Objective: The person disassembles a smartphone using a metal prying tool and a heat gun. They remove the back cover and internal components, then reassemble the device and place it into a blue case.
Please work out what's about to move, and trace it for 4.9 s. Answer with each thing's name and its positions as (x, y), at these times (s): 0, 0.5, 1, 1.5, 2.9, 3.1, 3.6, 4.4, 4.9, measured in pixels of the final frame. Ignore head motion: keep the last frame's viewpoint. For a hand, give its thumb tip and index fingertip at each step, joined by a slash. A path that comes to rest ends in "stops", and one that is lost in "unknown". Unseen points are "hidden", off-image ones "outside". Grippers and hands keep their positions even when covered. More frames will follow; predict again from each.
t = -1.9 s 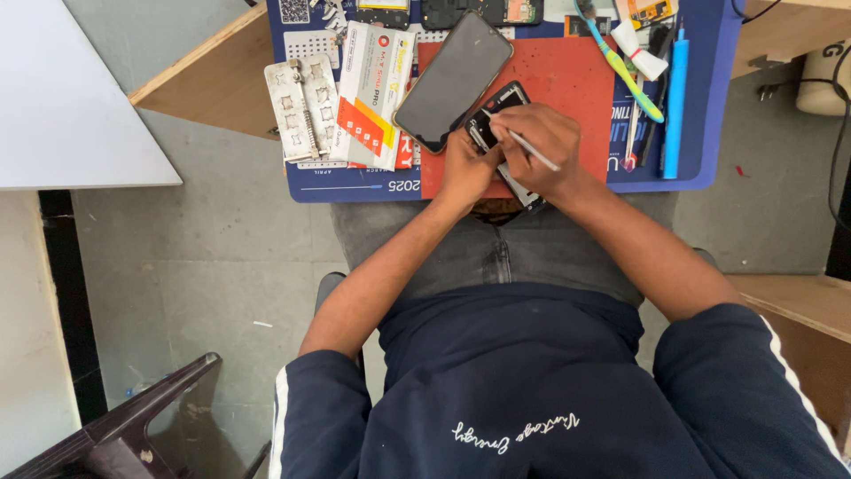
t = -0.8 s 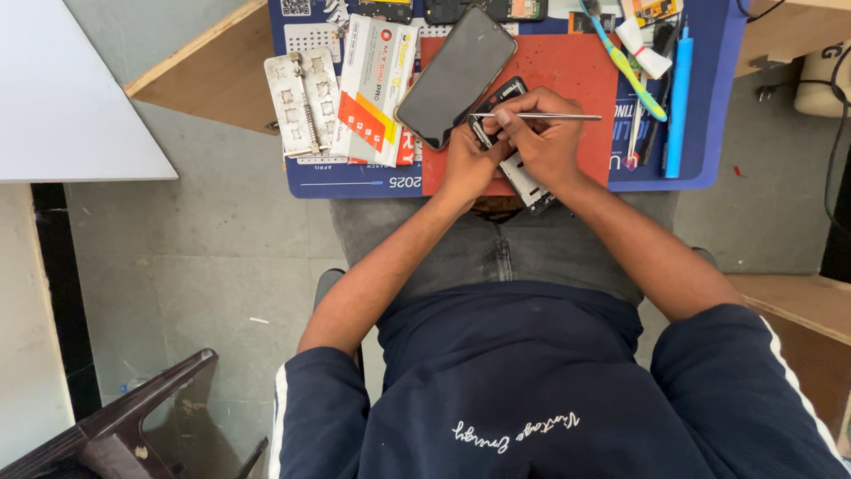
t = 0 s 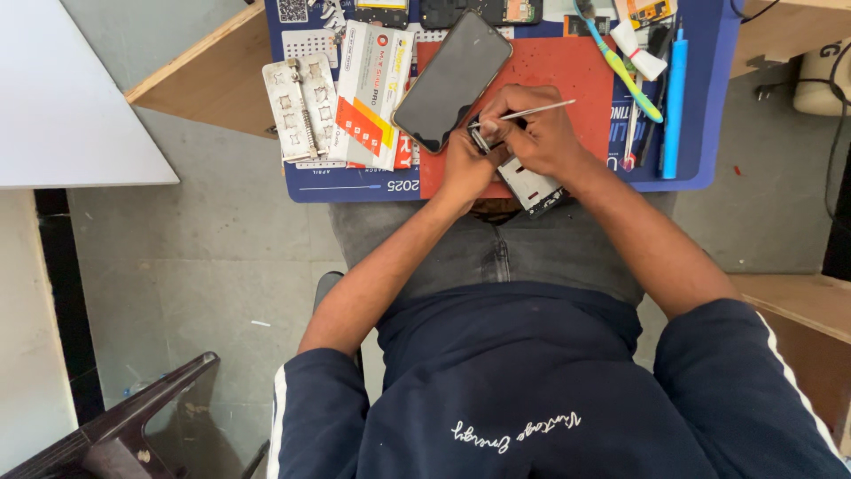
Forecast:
black and silver phone frame: (520, 160) (521, 168) (521, 169) (521, 160) (498, 129) (494, 135) (485, 141) (486, 146) (480, 154)
metal prying tool: (524, 113) (536, 95) (520, 102) (553, 103) (542, 130) (534, 134) (531, 140) (524, 155) (518, 154)
left hand: (512, 146)/(509, 140) (511, 149)/(506, 141) (509, 149)/(500, 146) (515, 145)/(508, 122) (444, 99)/(450, 76) (433, 98)/(441, 87) (399, 107)/(417, 77) (435, 100)/(426, 107) (429, 108)/(422, 117)
right hand: (487, 117)/(496, 124) (499, 101)/(498, 109) (494, 113)/(490, 123) (533, 95)/(524, 101) (517, 122)/(518, 92) (513, 129)/(512, 100) (509, 132)/(511, 98) (502, 142)/(505, 109) (493, 150)/(498, 114)

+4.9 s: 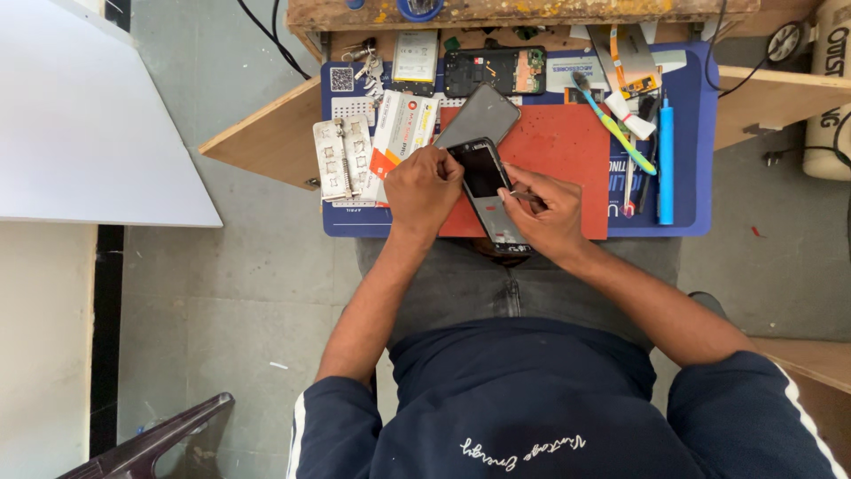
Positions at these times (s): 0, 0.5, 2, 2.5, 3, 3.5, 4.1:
black and silver phone frame: (491, 194) (496, 186) (545, 158) (551, 150) stops
blue Redmi smartphone: (476, 124) (476, 124) (450, 140) (487, 147) (501, 154) (495, 154) (487, 157)
yellowed transparent phone case: (476, 124) (476, 124) (450, 140) (487, 147) (501, 154) (495, 154) (487, 157)
metal prying tool: (524, 196) (534, 180) (569, 135) (518, 167) (527, 164) (546, 165) (535, 165)
left hand: (448, 157)/(442, 164) (446, 160)/(441, 160) (470, 145)/(437, 111) (484, 146)/(459, 115) (462, 137)/(471, 120) (456, 145)/(464, 131) (452, 148)/(462, 129)
right hand: (503, 192)/(506, 162) (512, 179)/(514, 149) (551, 141)/(568, 119) (503, 191)/(495, 152) (505, 190)/(503, 152) (520, 166)/(522, 152) (517, 166)/(518, 146)

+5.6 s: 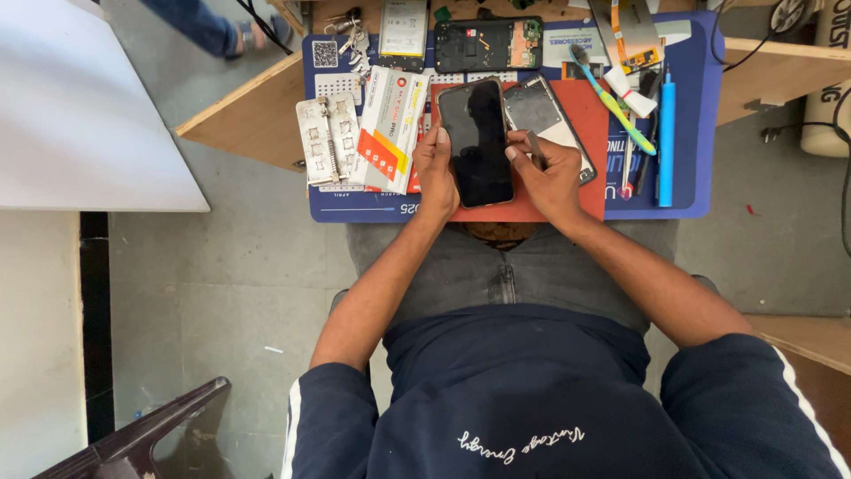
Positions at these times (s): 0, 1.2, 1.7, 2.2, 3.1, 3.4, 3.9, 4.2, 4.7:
blue Redmi smartphone: (476, 142) (475, 142) (476, 142) (479, 142) (479, 142) (479, 142) (487, 142) (484, 146) (479, 166)
right hand: (511, 149)/(510, 135) (511, 149)/(508, 136) (511, 149)/(508, 135) (513, 148)/(513, 132) (514, 150)/(513, 133) (513, 149)/(512, 133) (507, 156)/(514, 134) (505, 156)/(510, 138) (502, 170)/(508, 158)

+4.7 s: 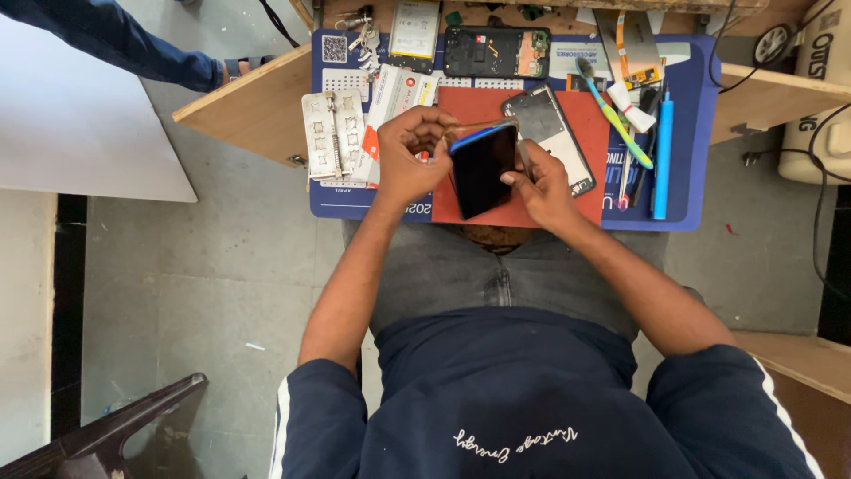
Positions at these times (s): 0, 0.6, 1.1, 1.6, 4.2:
blue Redmi smartphone: (483, 169) (499, 146) (516, 157) (527, 157) (490, 137)
yellowed transparent phone case: (479, 132) (496, 103) (521, 121) (525, 127) hidden
metal prying tool: (527, 161) (538, 149) (579, 143) (589, 146) hidden
left hand: (445, 140)/(451, 121) (485, 154)/(475, 105) (499, 169)/(502, 119) (509, 179)/(514, 128) (495, 159)/(477, 118)
right hand: (504, 175)/(511, 164) (514, 158)/(516, 140) (565, 129)/(566, 107) (579, 128)/(578, 111) (553, 28)/(547, 13)

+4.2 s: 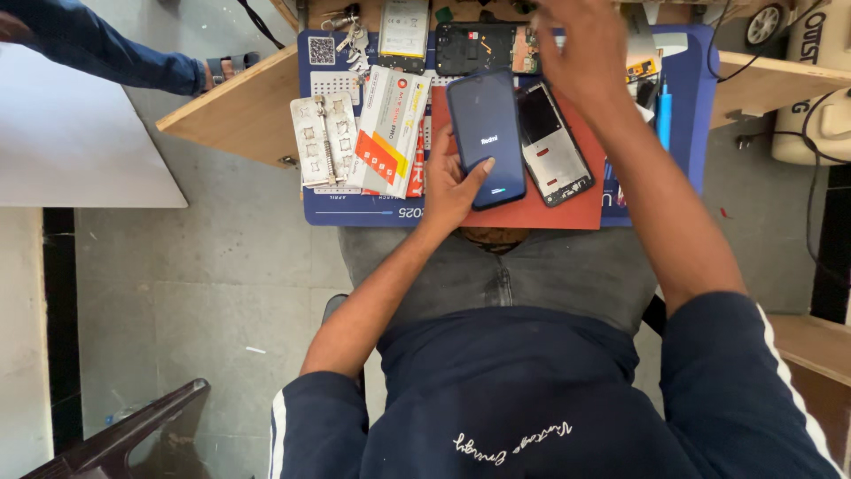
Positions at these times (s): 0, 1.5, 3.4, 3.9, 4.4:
black and silver phone frame: (549, 142) (543, 147) (657, 58) hidden hidden
blue Redmi smartphone: (487, 138) (470, 184) (463, 174) (472, 170) (474, 170)
left hand: (492, 161)/(473, 119) (474, 170)/(424, 115) (466, 166)/(421, 116) (474, 158)/(432, 114) (477, 158)/(438, 116)
right hand: (548, 24)/(541, 9) (540, 175)/(577, 110) (675, 83)/(689, 71) unknown

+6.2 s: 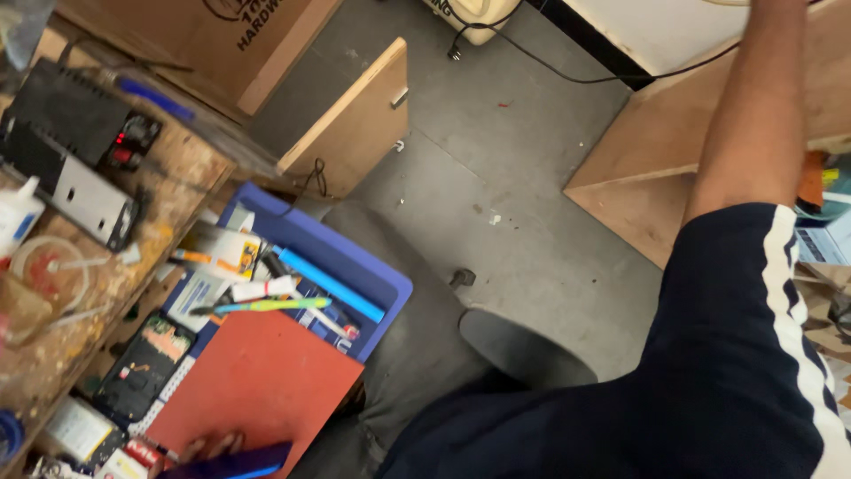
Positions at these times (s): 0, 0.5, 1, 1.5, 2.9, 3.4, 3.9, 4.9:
blue Redmi smartphone: (233, 464) (230, 466) (228, 468) (233, 439) hidden hidden hidden (237, 440)
thin green cable: hidden hidden hidden hidden hidden hidden outside (390, 312)

